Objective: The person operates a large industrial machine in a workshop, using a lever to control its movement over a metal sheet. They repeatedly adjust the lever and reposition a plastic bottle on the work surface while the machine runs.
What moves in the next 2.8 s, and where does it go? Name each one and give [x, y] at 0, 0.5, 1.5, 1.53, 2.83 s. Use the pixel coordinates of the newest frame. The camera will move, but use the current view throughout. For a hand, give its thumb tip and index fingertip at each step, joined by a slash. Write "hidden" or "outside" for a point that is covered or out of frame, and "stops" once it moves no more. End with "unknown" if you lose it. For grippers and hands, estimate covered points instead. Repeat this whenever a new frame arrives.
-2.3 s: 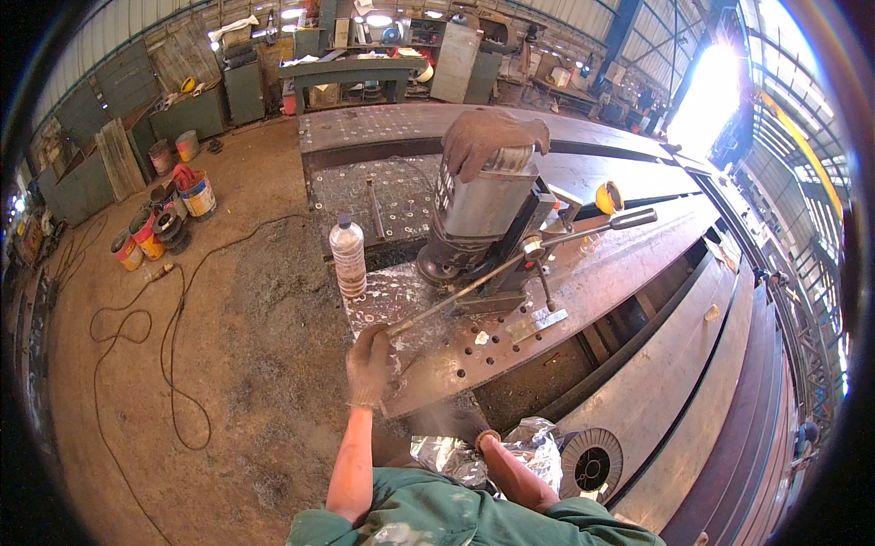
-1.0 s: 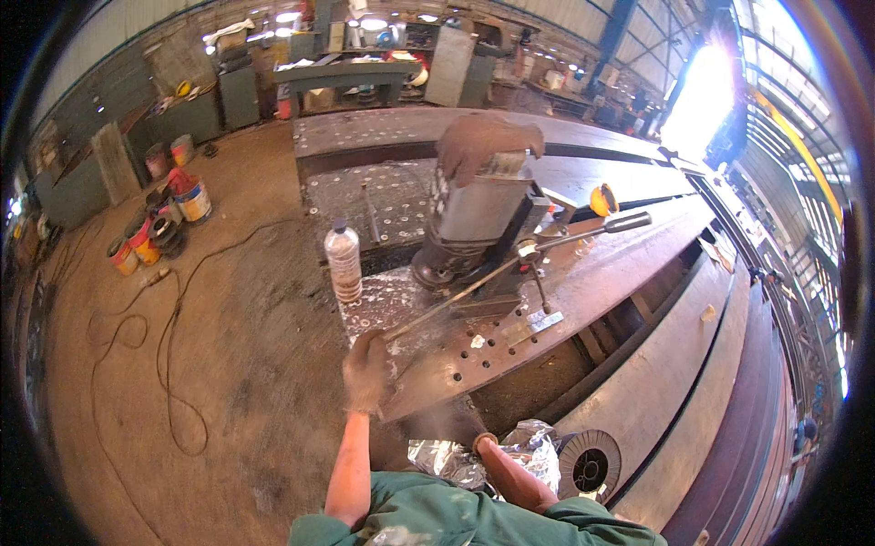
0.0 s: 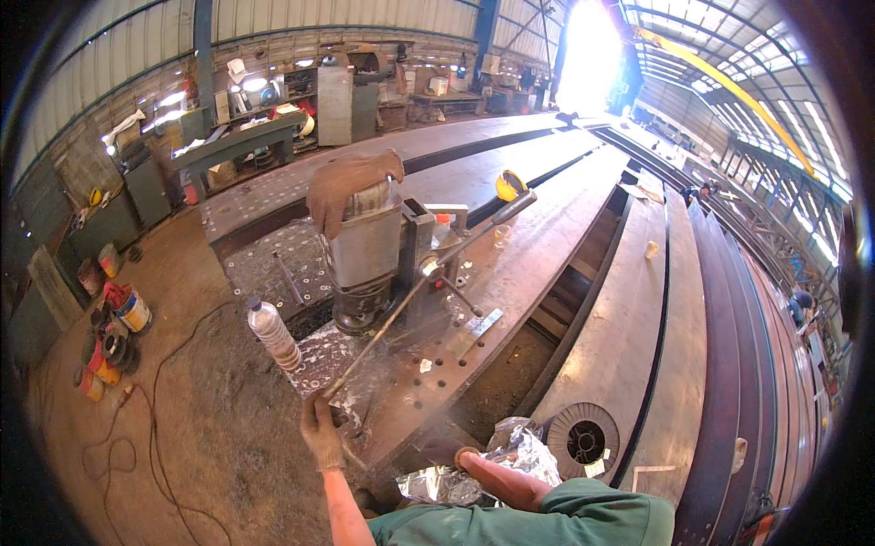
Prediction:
clear plastic bottle with blue cap: [273, 336] [273, 336] [271, 342] [272, 342] [310, 437]
left hand: [318, 399]/[323, 392] [315, 401]/[318, 396] [283, 350]/[253, 341] [285, 349]/[256, 339] [319, 412]/[306, 409]
right hand: [422, 456]/[420, 450] [382, 432]/[384, 412] [328, 390]/[331, 382] [329, 390]/[331, 382] [334, 397]/[329, 388]

